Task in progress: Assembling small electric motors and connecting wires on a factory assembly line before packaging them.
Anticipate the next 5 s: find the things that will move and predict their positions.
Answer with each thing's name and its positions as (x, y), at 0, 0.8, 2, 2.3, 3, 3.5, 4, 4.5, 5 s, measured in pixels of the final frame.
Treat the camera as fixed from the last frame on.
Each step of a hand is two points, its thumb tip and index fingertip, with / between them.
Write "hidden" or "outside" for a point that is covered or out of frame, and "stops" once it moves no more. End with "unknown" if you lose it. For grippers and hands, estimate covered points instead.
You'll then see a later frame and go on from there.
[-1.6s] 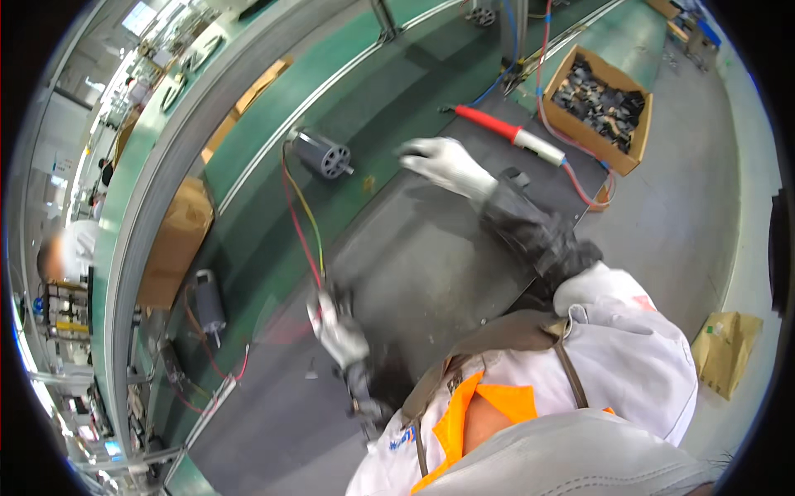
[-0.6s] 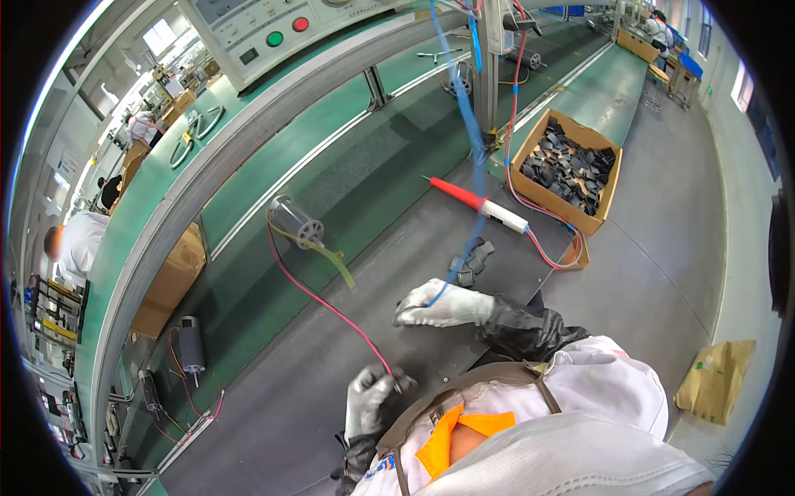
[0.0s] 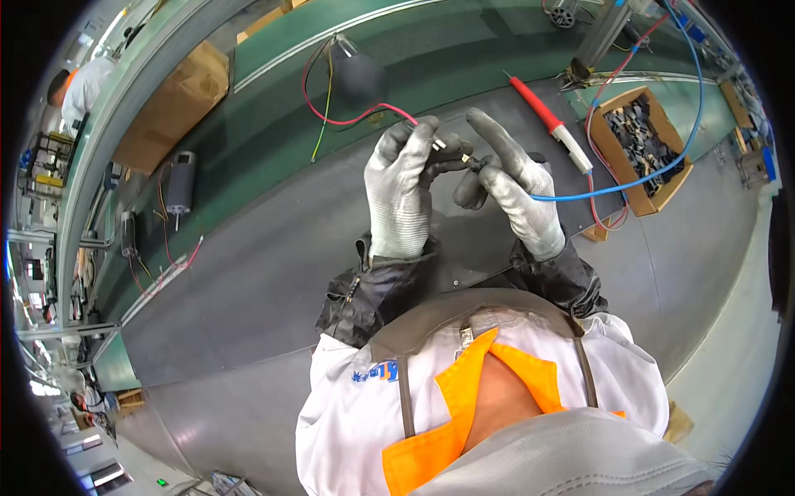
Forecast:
gray electric motor with wires: (564, 12) (564, 12) (564, 12) (564, 12) (564, 12) (564, 12) (564, 12) (516, 20) (397, 205)
red and white test probe: (551, 123) (551, 123) (495, 109) (423, 112) (571, 128) stops
blue test lead with clip: (487, 171) (465, 170) (461, 194) (465, 189) (465, 199) (529, 100) stops
left hand: (419, 126)/(431, 121) (419, 145)/(427, 150) (405, 181)/(413, 183) (414, 179)/(413, 177) (408, 183)/(426, 186) (241, 240)/(214, 234) (414, 168)/(405, 141) (418, 167)/(410, 144) (375, 155)/(366, 135)
right hand: (486, 175)/(473, 118) (457, 184)/(455, 126) (515, 131)/(511, 105) (446, 117)/(435, 106) (554, 174)/(561, 129) (515, 156)/(509, 143) (523, 12)/(526, 9) (504, 23)/(506, 29) (432, 263)/(419, 208)

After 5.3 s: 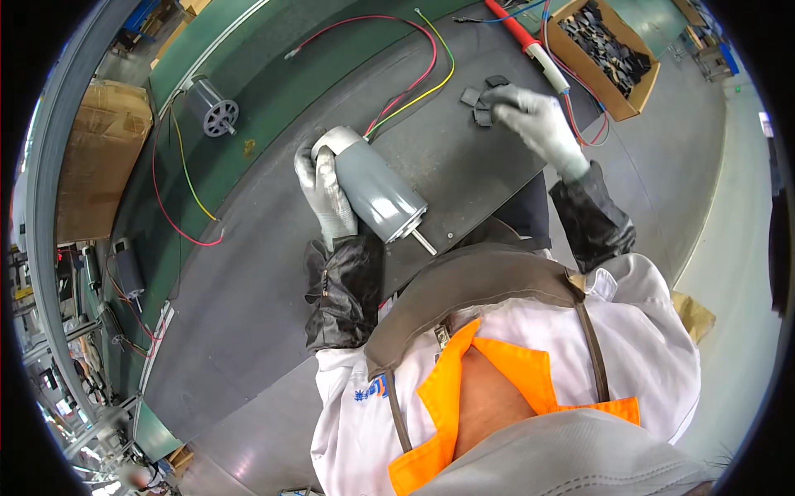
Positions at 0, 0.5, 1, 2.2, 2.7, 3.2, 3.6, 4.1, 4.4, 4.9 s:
gray electric motor with wires: (373, 186) (392, 176) (396, 162) (407, 155) (404, 151) (412, 146) (427, 145) (417, 119) (384, 185) (428, 147)
small dark plastic cover: (483, 117) (484, 94) (398, 122) (399, 131) (394, 134) (400, 134) (404, 121) hidden hidden hidden
left hand: (325, 147)/(321, 134) (348, 146)/(351, 132) (369, 128)/(378, 114) (373, 125)/(379, 116) (373, 125)/(379, 114) (378, 120)/(384, 113) (398, 115)/(391, 108) (353, 147)/(340, 129) (313, 162)/(313, 160) (374, 105)/(382, 102)
right hand: (494, 117)/(483, 99) (477, 92)/(471, 75) (403, 108)/(401, 108) (398, 115)/(392, 95) (388, 121)/(409, 129) (390, 123)/(408, 124) (418, 116)/(410, 100) (408, 181)/(380, 157) (496, 106)/(487, 97) (504, 92)/(499, 81)

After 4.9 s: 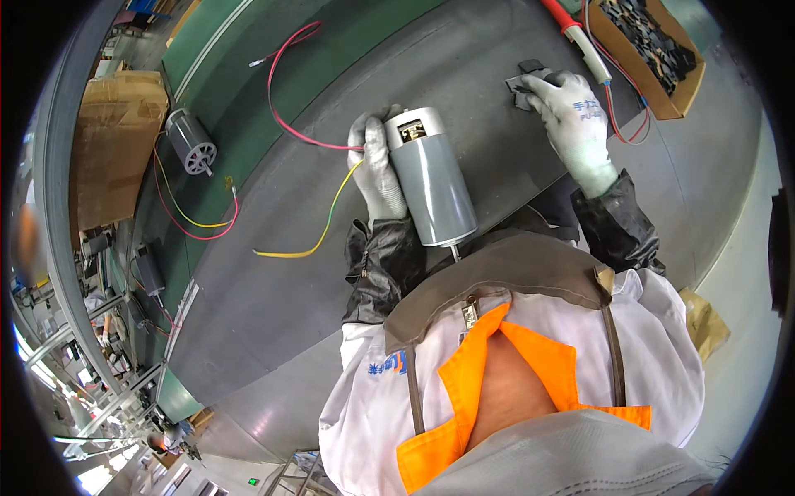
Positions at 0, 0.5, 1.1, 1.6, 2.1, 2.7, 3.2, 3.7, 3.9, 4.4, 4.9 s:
gray electric motor with wires: (430, 177) (410, 185) (405, 173) (394, 149) (404, 165) (361, 122) outside stops
blue test lead with clip: (492, 2) (492, 2) (492, 2) (492, 2) (492, 2) (492, 2) (492, 2) (432, 157) (466, 161) (487, 144) (495, 113)
small dark plastic cover: (523, 99) (415, 129) (419, 129) (408, 136) (410, 134) (362, 97) hidden hidden hidden hidden hidden
left hand: (370, 120)/(383, 112) (394, 119)/(404, 106) (399, 120)/(407, 108) (384, 127)/(401, 116) (397, 129)/(392, 118) (399, 161)/(376, 130) (291, 169)/(307, 162) (345, 222)/(348, 199) (369, 209)/(372, 181) (431, 131)/(451, 116) (439, 93)/(464, 80)
right hand: (530, 99)/(524, 84) (433, 119)/(425, 108) (430, 128)/(432, 126) (418, 134)/(433, 139) (464, 102)/(444, 87) (421, 188)/(387, 128) (574, 25)/(576, 12) (433, 165)/(433, 169) (458, 191)/(451, 187) (504, 171)/(470, 100) (502, 136)/(489, 67)

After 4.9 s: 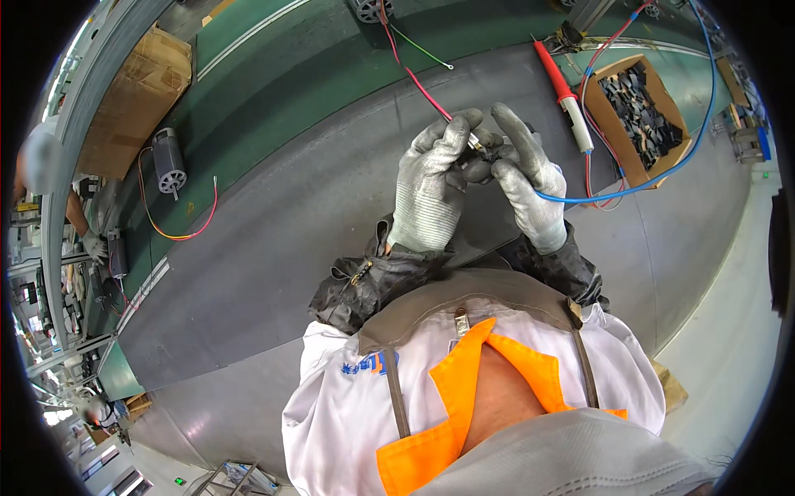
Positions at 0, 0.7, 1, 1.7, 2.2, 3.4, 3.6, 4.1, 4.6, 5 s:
gray electric motor with wires: outside outside outside outside outside outside outside outside (457, 41) (417, 210)
red and white test probe: (565, 97) (565, 97) (567, 88) (457, 48) (456, 40) (564, 95) stops
blue test lead with clip: (492, 155) (494, 162) (484, 162) (501, 171) (506, 171) (532, 78) stops
left hand: (454, 124)/(475, 118) (452, 133)/(470, 129) (442, 138)/(462, 134) (457, 154)/(475, 149) (458, 156)/(475, 149) (273, 163)/(247, 148) (393, 113)/(394, 82) (445, 103)/(436, 87) (407, 78)/(390, 59) (372, 147)/(382, 138)
right hand: (497, 170)/(498, 111) (486, 170)/(478, 113) (568, 117)/(576, 92) (477, 55)/(470, 44) (470, 50)/(467, 39) (588, 127)/(583, 122) (512, 62)/(509, 44) (549, 5)/outside (468, 67)/(472, 54) (502, 205)/(496, 180)

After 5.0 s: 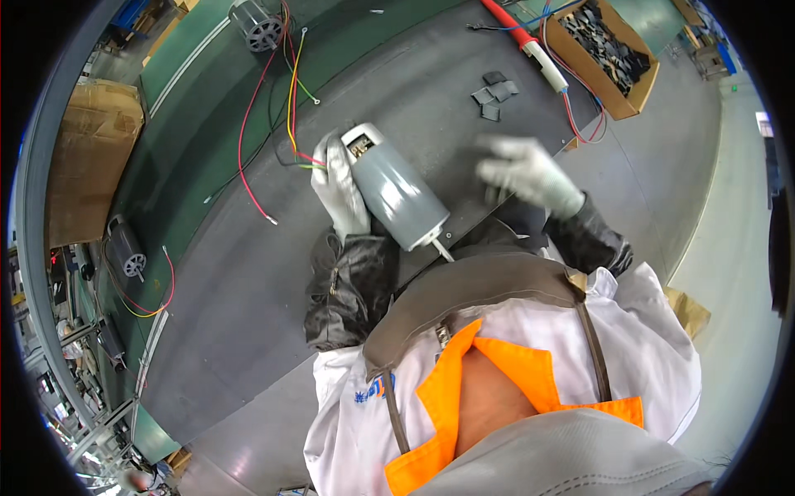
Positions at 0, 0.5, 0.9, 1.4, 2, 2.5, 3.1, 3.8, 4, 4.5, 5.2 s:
gray electric motor with wires: (394, 188) (465, 148) (401, 133) (368, 134) (381, 120) (407, 56) (452, 72) (569, 76) (569, 60) (513, 41) (498, 41)
small dark plastic cover: (491, 113) (484, 103) (419, 135) (412, 142) (418, 140) (416, 145) (413, 139) hidden hidden hidden hidden
small dark plastic cover: hidden hidden hidden hidden hidden hidden (487, 92) (487, 92) (486, 91) (453, 102) (442, 108)
left hand: (331, 136)/(340, 125) (383, 130)/(394, 121) (382, 134)/(395, 126) (388, 134)/(399, 123) (396, 133)/(404, 122) (392, 129)/(402, 122) (407, 134)/(403, 121) (434, 116)/(442, 104) (421, 128)/(428, 104) (409, 103)/(418, 96) (429, 105)/(429, 94)
right hand: (485, 166)/(472, 141) (483, 108)/(493, 99) (438, 123)/(425, 119) (428, 132)/(417, 125) (424, 131)/(413, 120) (423, 136)/(430, 138) (433, 140)/(422, 113) (503, 95)/(501, 80) (482, 100)/(489, 88) (469, 96)/(456, 93) (448, 102)/(430, 76)

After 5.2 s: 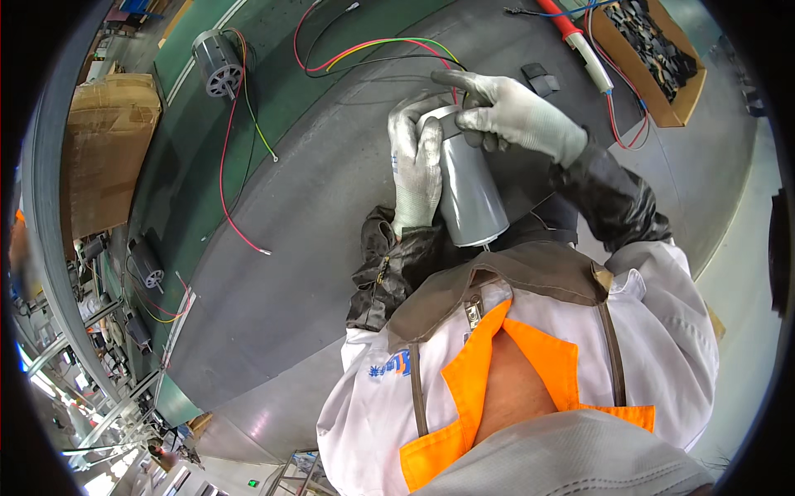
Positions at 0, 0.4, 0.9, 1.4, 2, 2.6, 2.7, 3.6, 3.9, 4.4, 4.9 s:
gray electric motor with wires: (467, 181) (469, 185) (465, 185) (448, 168) (459, 172) (436, 130) (392, 91) (267, 24) stops
blue test lead with clip: (518, 11) (518, 11) (518, 11) (518, 11) (518, 11) (518, 11) (518, 11) (518, 11) (454, 57) (468, 123) (436, 126)
small dark plastic cover: (451, 125) (454, 124) (450, 119) (445, 114) (454, 117) (437, 104) (391, 59) hidden hidden hidden hidden
left hand: (435, 123)/(437, 106) (436, 121)/(434, 107) (439, 120)/(434, 102) (416, 132)/(398, 110) (426, 127)/(435, 98) (489, 197)/(498, 168) (450, 136)/(451, 113) (386, 210)/(389, 213) (419, 211)/(425, 198) (356, 126)/(376, 110) (362, 125)/(385, 114)
right hand: (458, 120)/(440, 81) (454, 126)/(461, 132) (456, 128)/(446, 96) (495, 112)/(482, 93) (479, 101)/(462, 95) (425, 49)/(411, 19) (406, 4)/outside (628, 35)/(635, 17) (482, 62)/(474, 64) (479, 160)/(446, 107) (433, 165)/(401, 103)

